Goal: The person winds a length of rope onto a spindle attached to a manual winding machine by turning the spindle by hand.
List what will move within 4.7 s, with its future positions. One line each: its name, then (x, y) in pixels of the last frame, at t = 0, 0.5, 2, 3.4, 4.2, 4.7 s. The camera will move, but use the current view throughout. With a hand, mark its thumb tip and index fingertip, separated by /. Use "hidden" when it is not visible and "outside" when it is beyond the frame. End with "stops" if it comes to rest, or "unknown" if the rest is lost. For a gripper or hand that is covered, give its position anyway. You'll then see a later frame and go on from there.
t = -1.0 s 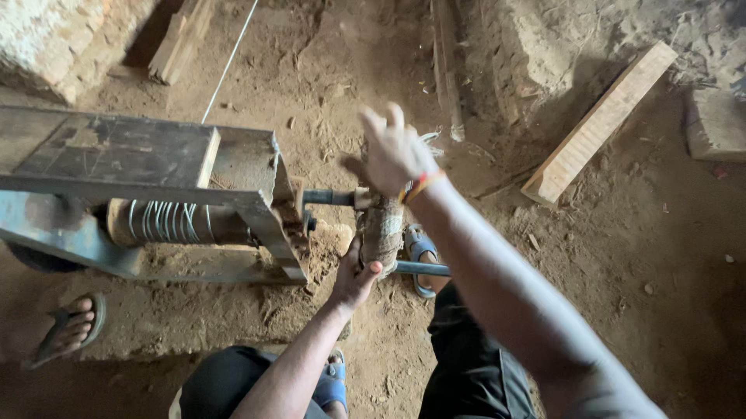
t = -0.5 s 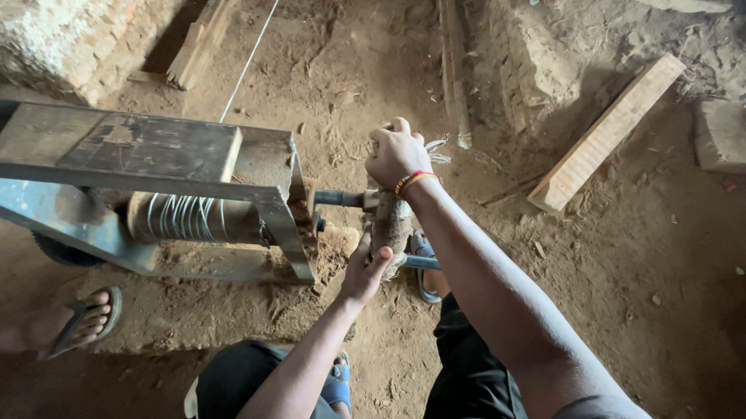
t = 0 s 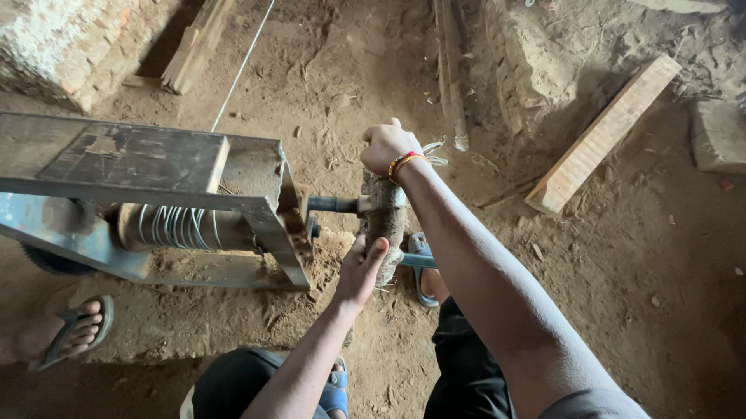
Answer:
left hand: (382, 243)/(388, 240) (355, 260)/(360, 253) (402, 283)/(385, 237) (372, 254)/(385, 237) (368, 246)/(379, 235) (373, 277)/(368, 233)
right hand: (371, 153)/(363, 139) (371, 150)/(363, 136) (369, 143)/(368, 147) (364, 141)/(382, 105) (367, 166)/(365, 144) (368, 159)/(364, 142)

